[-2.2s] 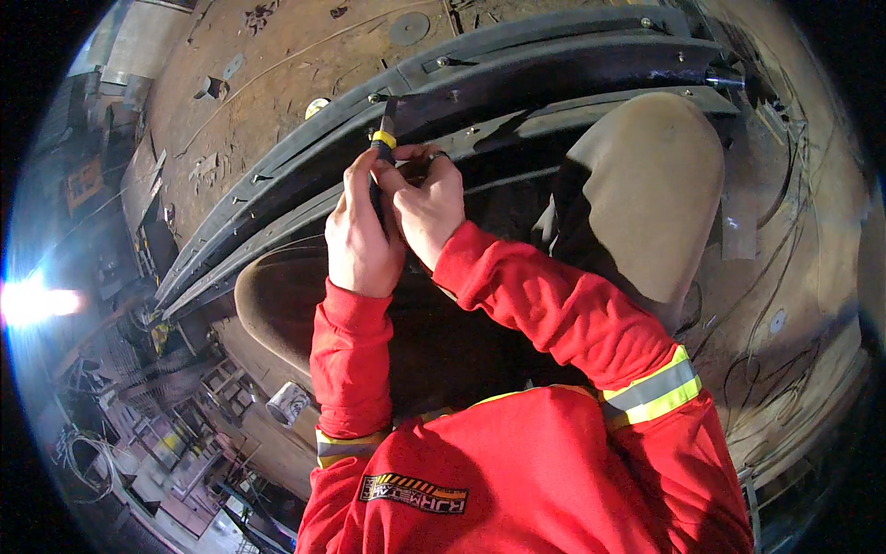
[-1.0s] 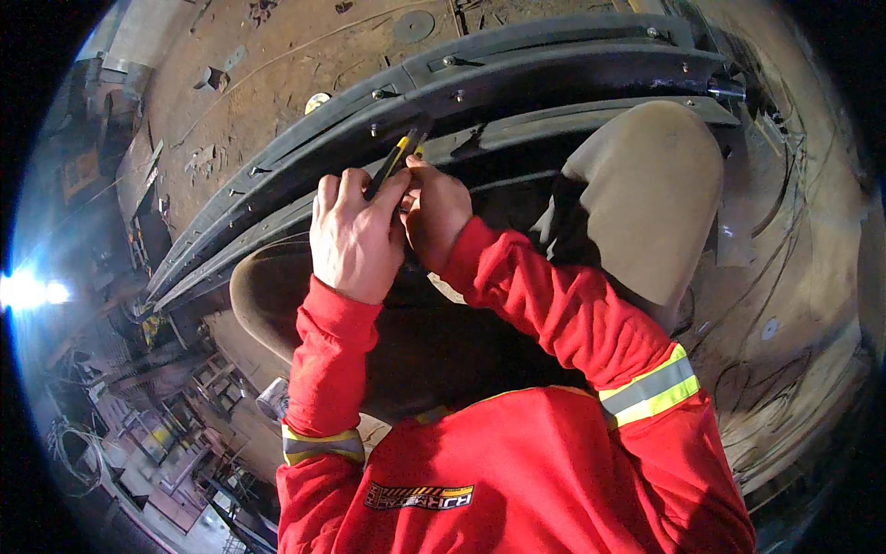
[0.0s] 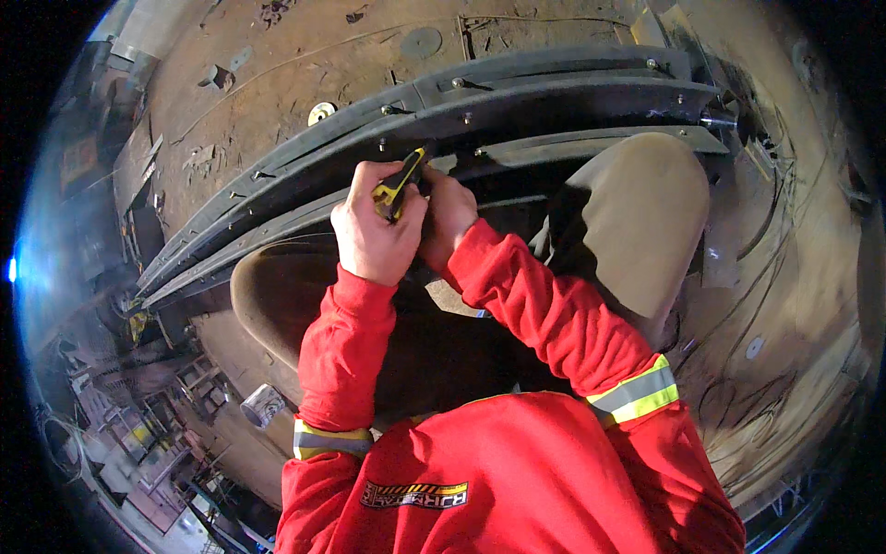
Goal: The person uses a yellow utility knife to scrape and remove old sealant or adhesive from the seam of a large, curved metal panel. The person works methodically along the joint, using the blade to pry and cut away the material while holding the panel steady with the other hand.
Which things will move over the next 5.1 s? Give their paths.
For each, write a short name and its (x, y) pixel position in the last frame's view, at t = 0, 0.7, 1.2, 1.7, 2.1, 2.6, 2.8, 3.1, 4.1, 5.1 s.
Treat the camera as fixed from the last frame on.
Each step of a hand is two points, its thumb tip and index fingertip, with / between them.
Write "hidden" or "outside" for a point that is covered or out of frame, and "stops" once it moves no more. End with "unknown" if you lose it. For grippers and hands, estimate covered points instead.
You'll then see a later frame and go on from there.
yellow and black utility knife: (400, 183) (419, 168) (390, 165) (378, 169) (367, 165) (343, 79) (328, 71) (330, 45) (309, 204) (417, 212)
left hand: (411, 186)/(397, 171) (424, 177)/(410, 160) (404, 166)/(388, 152) (392, 171)/(375, 153) (384, 168)/(367, 148) (371, 79)/(353, 68) (356, 75)/(331, 62) (367, 44)/(346, 42) (324, 235)/(304, 190) (411, 235)/(417, 192)
right hand: (426, 161)/(400, 168) (431, 150)/(407, 161) (413, 140)/(385, 149) (403, 135)/(377, 146) (397, 129)/(371, 141) (362, 83)/(342, 82) (331, 112)/(321, 101) (327, 77)/(321, 65) (400, 139)/(407, 84) (509, 142)/(493, 61)

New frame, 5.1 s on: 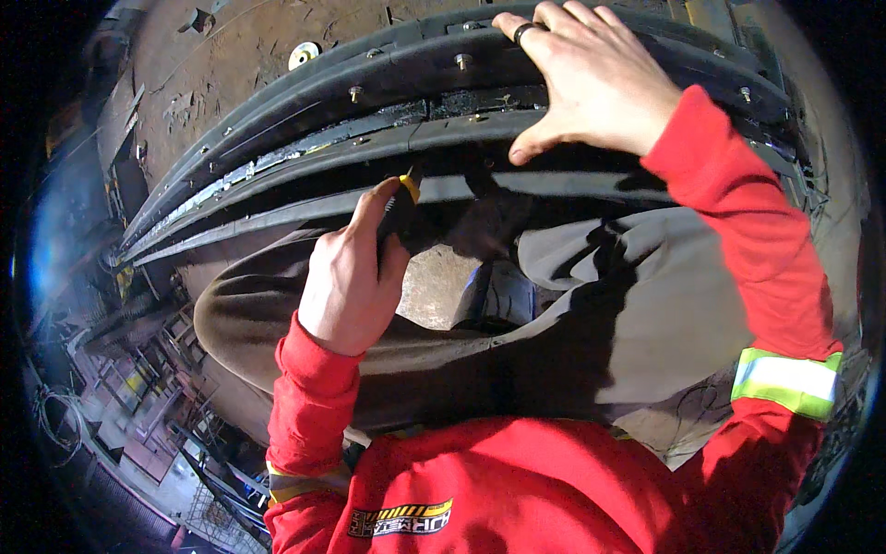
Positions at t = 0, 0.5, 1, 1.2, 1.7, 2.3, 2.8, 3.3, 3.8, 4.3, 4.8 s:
yellow and black utility knife: (397, 211) (410, 190) (418, 181) (425, 182) (417, 189) (402, 198) (408, 185) (394, 180) (408, 200) (418, 210) (427, 222)
left hand: (388, 241)/(400, 182) (405, 209)/(404, 165) (422, 209)/(409, 170) (432, 212)/(415, 171) (425, 210)/(410, 167) (411, 217)/(399, 167) (415, 207)/(408, 158) (404, 207)/(396, 161) (416, 226)/(402, 173) (426, 235)/(409, 188) (433, 254)/(413, 210)
right hand: (532, 126)/(524, 11) (564, 132)/(524, 13) (571, 149)/(526, 20) (561, 130)/(524, 19) (557, 129)/(519, 12) (547, 130)/(508, 12) (553, 122)/(520, 5) (550, 126)/(508, 3) (547, 127)/(505, 6) (547, 127)/(508, 7) (555, 127)/(510, 4)

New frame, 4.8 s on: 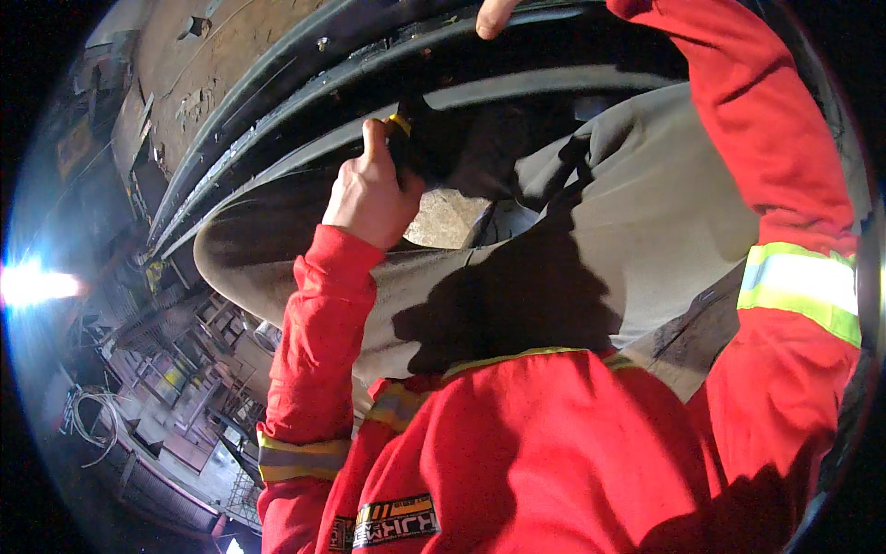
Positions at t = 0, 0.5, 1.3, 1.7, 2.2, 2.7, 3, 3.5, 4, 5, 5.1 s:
yellow and black utility knife: (397, 144) (402, 148) (425, 155) (435, 161) (435, 143) (387, 214) (344, 214) (322, 248) (389, 201) (336, 133) (341, 129)
left hand: (407, 174)/(383, 134) (414, 182)/(388, 143) (452, 193)/(414, 154) (459, 185)/(421, 149) (461, 167)/(425, 126) (405, 247)/(355, 203) (332, 237)/(341, 198) (366, 239)/(355, 228) (399, 222)/(396, 207) (321, 110)/(351, 97) (324, 107)/(353, 95)
right hand: (491, 30)/outside (488, 25)/outside (501, 20)/outside (504, 40)/outside (510, 9)/outside outside (415, 12)/outside (411, 20)/outside (398, 16)/outside (351, 23)/(364, 47) (352, 55)/(359, 79)

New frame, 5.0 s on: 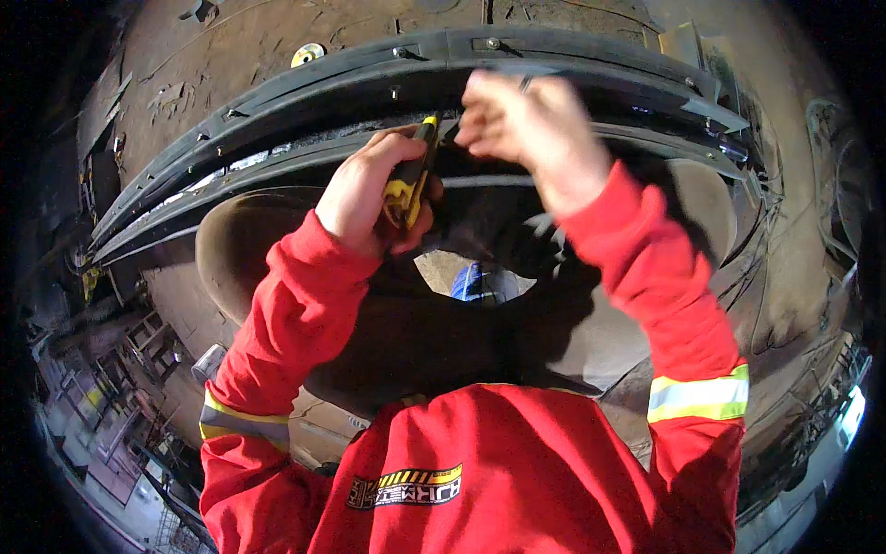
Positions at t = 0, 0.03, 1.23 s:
yellow and black utility knife: (413, 170) (418, 168) (429, 151)
left hand: (412, 142)/(432, 138) (414, 140)/(433, 137) (427, 122)/(445, 148)
right hand: (479, 70)/(470, 96) (467, 101)/(455, 125) (452, 132)/(423, 142)

